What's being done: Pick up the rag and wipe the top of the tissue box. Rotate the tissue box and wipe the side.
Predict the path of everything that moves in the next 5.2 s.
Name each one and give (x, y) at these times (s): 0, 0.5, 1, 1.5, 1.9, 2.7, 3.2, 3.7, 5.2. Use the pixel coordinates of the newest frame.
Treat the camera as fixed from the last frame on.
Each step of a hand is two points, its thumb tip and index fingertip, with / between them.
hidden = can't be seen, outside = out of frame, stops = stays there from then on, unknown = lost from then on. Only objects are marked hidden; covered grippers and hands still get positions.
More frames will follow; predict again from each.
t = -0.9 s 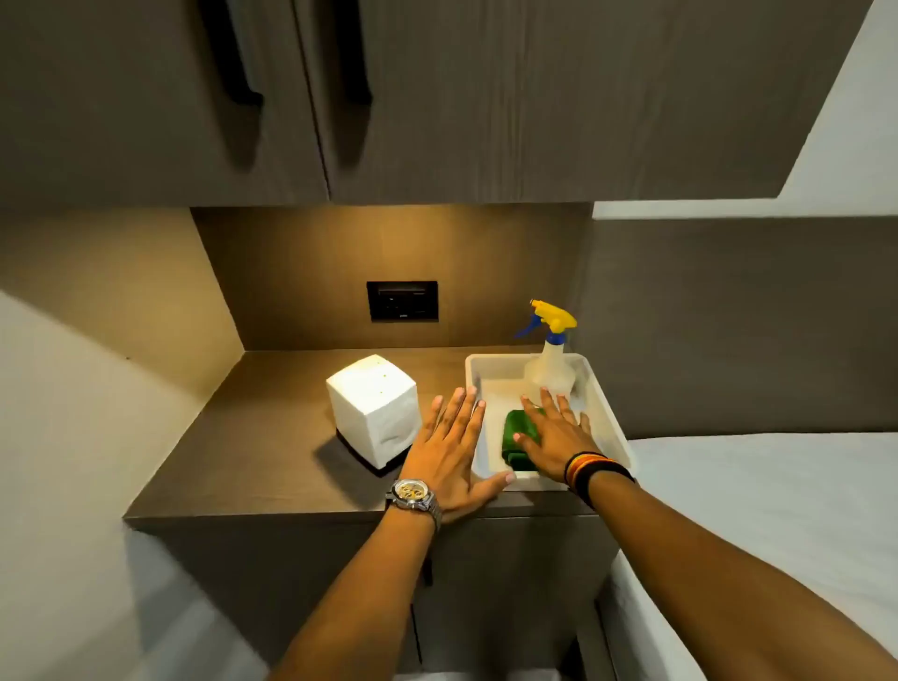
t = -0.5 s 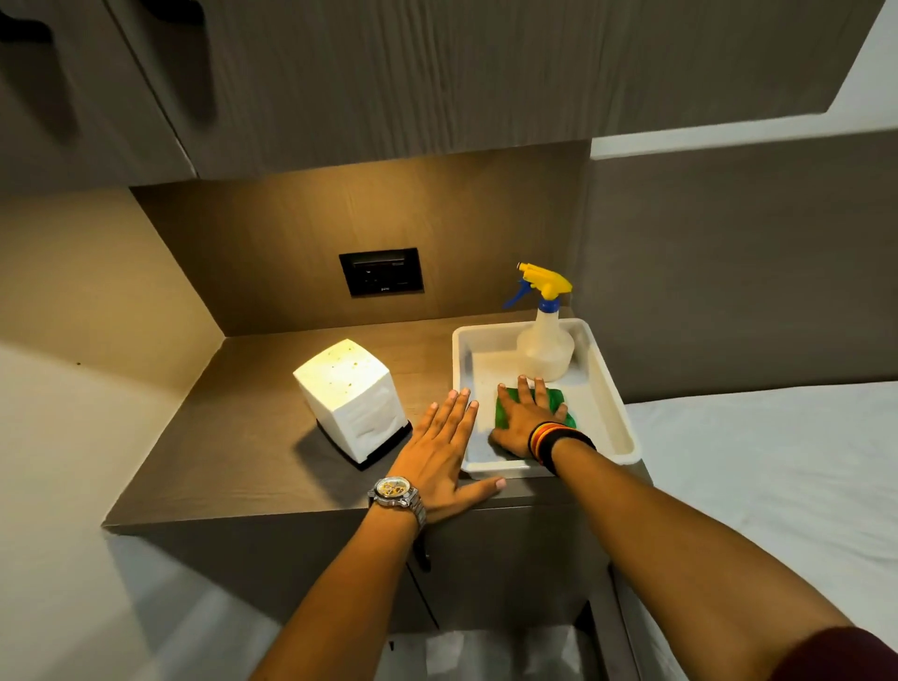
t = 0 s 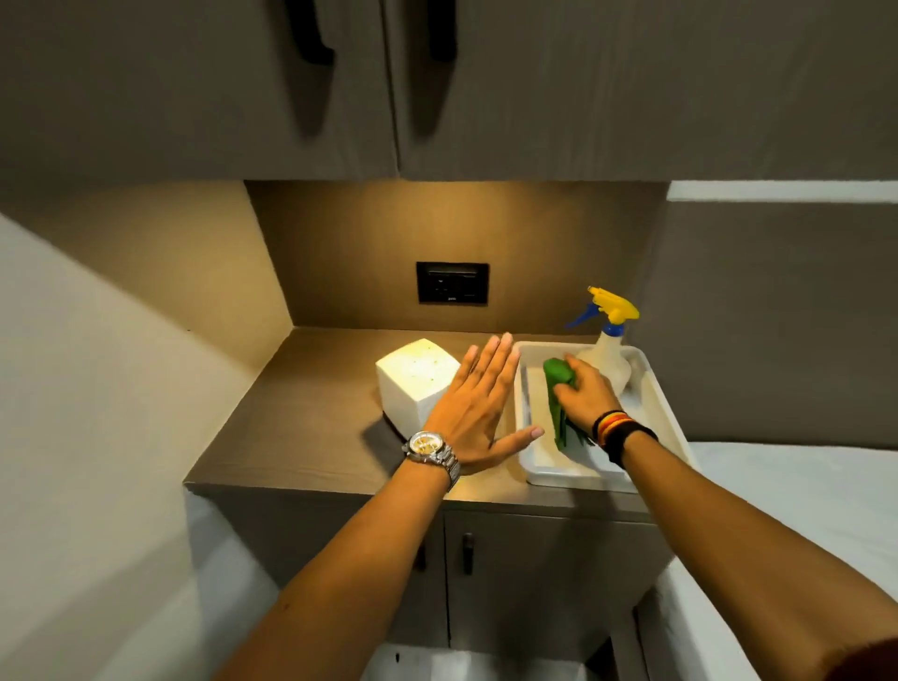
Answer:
green rag: (560, 393) (406, 354) (391, 370) (388, 375) (398, 361) (390, 356) (402, 375) (378, 386) (482, 382)
white cube tissue box: (417, 388) (417, 388) (414, 394) (415, 395) (424, 399) (428, 394) (428, 394) (421, 401) (436, 397)
left hand: (538, 424)/(513, 349) (427, 422)/(359, 363) (456, 414)/(368, 367) (447, 409)/(369, 366) (444, 417)/(378, 359) (446, 418)/(383, 359) (443, 420)/(377, 358) (440, 419)/(388, 364) (444, 367)/(444, 344)
right hand: (559, 387)/(564, 360) (423, 367)/(424, 321) (408, 384)/(407, 344) (404, 390)/(408, 346) (419, 371)/(421, 342) (418, 360)/(405, 338) (444, 380)/(415, 354) (417, 398)/(388, 371) (467, 402)/(478, 370)

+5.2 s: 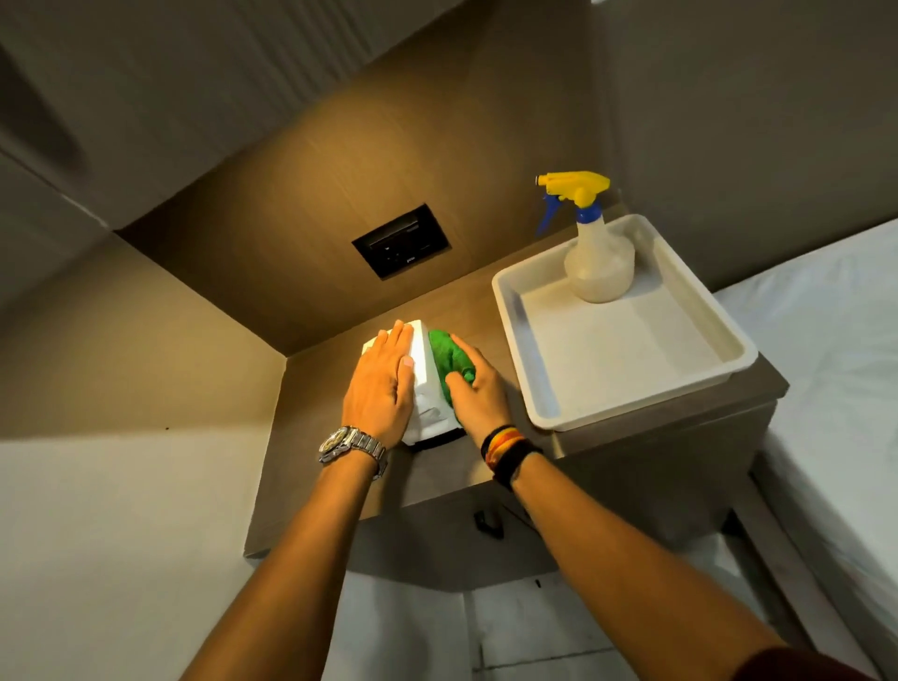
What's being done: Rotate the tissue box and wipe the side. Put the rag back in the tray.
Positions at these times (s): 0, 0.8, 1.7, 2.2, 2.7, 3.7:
green rag: (449, 359) (449, 373) (446, 374) (437, 363) (436, 360) (601, 336)
left hand: (407, 358)/(403, 327) (406, 359)/(402, 327) (404, 361)/(401, 330) (405, 359)/(404, 329) (404, 358)/(401, 328) (547, 378)/(519, 337)
right hand: (453, 380)/(452, 337) (448, 406)/(461, 342) (438, 391)/(454, 350) (434, 384)/(439, 341) (441, 369)/(432, 336) (565, 378)/(570, 328)

